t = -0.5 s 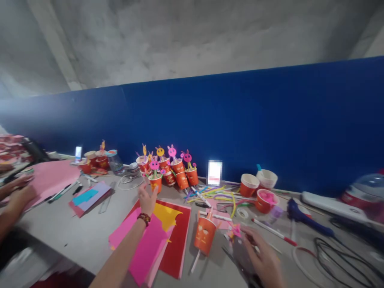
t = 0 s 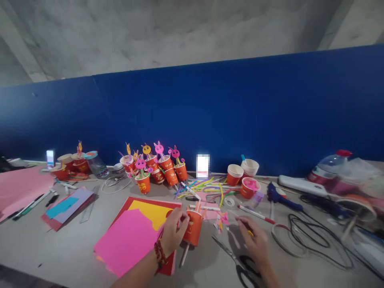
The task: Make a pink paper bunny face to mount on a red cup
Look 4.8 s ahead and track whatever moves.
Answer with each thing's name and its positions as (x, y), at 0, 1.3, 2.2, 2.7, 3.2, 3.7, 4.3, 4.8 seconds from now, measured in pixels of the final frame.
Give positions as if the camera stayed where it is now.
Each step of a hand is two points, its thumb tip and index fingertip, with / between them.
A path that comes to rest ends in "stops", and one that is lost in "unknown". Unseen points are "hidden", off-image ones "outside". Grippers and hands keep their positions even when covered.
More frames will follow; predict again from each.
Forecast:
red cup with orange straws: (193, 227) (197, 227) (180, 208) (170, 204) (167, 206) (171, 206) (167, 210) (165, 211)
black-handled scissors: (239, 265) (235, 259) (264, 248) stops
left hand: (187, 217)/(188, 222) (194, 229)/(186, 207) (177, 211)/(171, 197) (168, 206)/(161, 196) (165, 206)/(159, 196) (171, 209)/(164, 196) (165, 214)/(158, 201) (164, 215)/(157, 202)
right hand: (240, 221)/(236, 221) (236, 264)/(229, 250) (240, 249)/(227, 236) (224, 236)/(218, 229) (193, 194)/(194, 191) (215, 204)/(210, 203) (197, 199)/(195, 196) (180, 190)/(179, 185)

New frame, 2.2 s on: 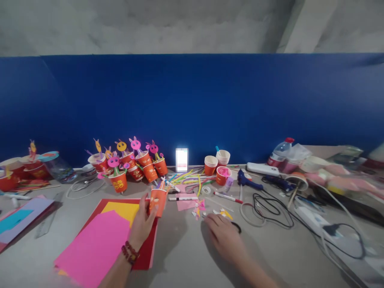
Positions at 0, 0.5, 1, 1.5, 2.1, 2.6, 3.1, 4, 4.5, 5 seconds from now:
red cup with orange straws: (158, 202) (148, 199) (146, 202) (149, 201) (145, 206) (143, 208) (145, 207) (163, 212) stops
white marker with blue cap: (160, 185) (160, 185) (160, 185) (160, 185) (160, 185) (160, 185) (164, 188) (178, 196) (177, 195) (175, 193)
left hand: (155, 205)/(149, 192) (146, 202)/(139, 193) (143, 202)/(136, 193) (149, 204)/(141, 192) (143, 210)/(135, 198) (142, 211)/(134, 200) (143, 211)/(136, 199) (152, 177)/(148, 175) stops
right hand: (214, 229)/(203, 220) (201, 221)/(195, 215) (172, 187)/(173, 184) (193, 193)/(188, 193) (176, 190)/(175, 188) (160, 185)/(159, 180) (162, 185)/(160, 181) (178, 186)/(177, 183) (177, 187)/(175, 183) (154, 166)/(154, 156)

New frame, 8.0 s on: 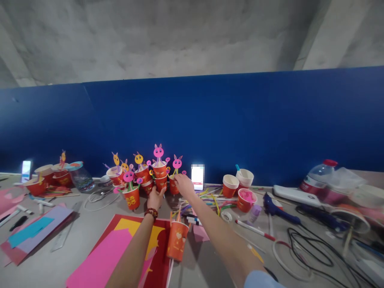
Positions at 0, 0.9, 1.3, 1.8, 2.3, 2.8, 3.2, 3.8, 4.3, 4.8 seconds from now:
red cup with orange straws: (178, 240) (178, 240) (178, 240) (178, 239) (178, 248) outside outside outside outside outside
left hand: (163, 189)/(160, 187) (160, 190)/(152, 183) (144, 190)/(145, 191) (177, 240)/(168, 218) (176, 248)/(166, 220) outside/(191, 248) (199, 250)/(201, 254) (202, 244)/(200, 246) (201, 245)/(200, 247) (207, 246)/(207, 252)
right hand: (173, 182)/(174, 177) (176, 185)/(172, 176) (169, 191)/(167, 187) (207, 250)/(200, 243) (240, 282)/(231, 271) (208, 253)/(208, 252) (204, 261)/(208, 259) (207, 250)/(210, 247) (204, 249)/(207, 247) (207, 242)/(210, 241)

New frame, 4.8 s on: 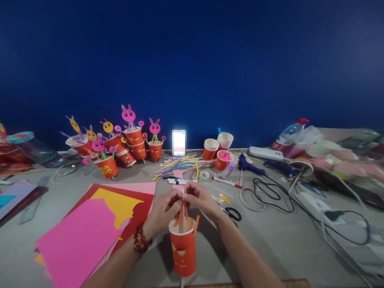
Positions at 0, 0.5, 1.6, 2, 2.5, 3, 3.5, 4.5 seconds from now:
red cup with orange straws: (183, 249) (185, 250) (173, 218) (149, 201) (150, 198) (160, 196) stops
yellow paper sheet: (117, 203) (117, 203) (117, 203) (117, 203) (117, 203) (117, 203) (99, 201) (108, 196)
left hand: (182, 200)/(183, 204) (184, 198)/(180, 204) (173, 190)/(171, 191) (150, 179)/(147, 183) (147, 174)/(145, 178) (147, 185)/(146, 177) (133, 204)/(137, 202) (118, 196)/(118, 193)
right hand: (181, 197)/(185, 196) (183, 194)/(186, 196) (187, 184)/(185, 190) (181, 196)/(181, 199) (189, 194)/(186, 195) (178, 202)/(176, 196) (175, 204)/(172, 199) (121, 209)/(123, 199)

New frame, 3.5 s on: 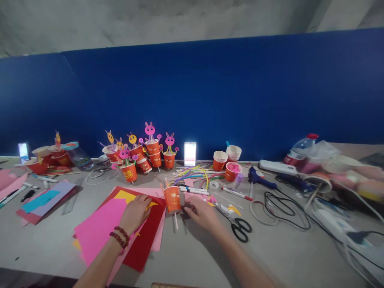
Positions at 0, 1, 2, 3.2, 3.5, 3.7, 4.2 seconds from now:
red cup with orange straws: (173, 199) (173, 199) (173, 199) (163, 193) (155, 197) stops
bright pink paper sheet: (101, 230) (110, 228) (106, 208) (223, 231) (202, 244) (194, 246) (199, 246)
yellow paper sheet: (127, 198) (135, 193) (131, 207) (119, 216) stops
left hand: (150, 206)/(153, 204) (141, 195)/(141, 193) (121, 230)/(116, 215) (162, 195)/(146, 179) (155, 194)/(144, 179) (167, 213)/(164, 197) (195, 269)/(201, 238)
right hand: (187, 208)/(184, 203) (142, 207)/(143, 199) (137, 212)/(147, 191) (244, 224)/(239, 224) (224, 224)/(218, 223) (216, 227)/(213, 222) (223, 235)/(218, 219)

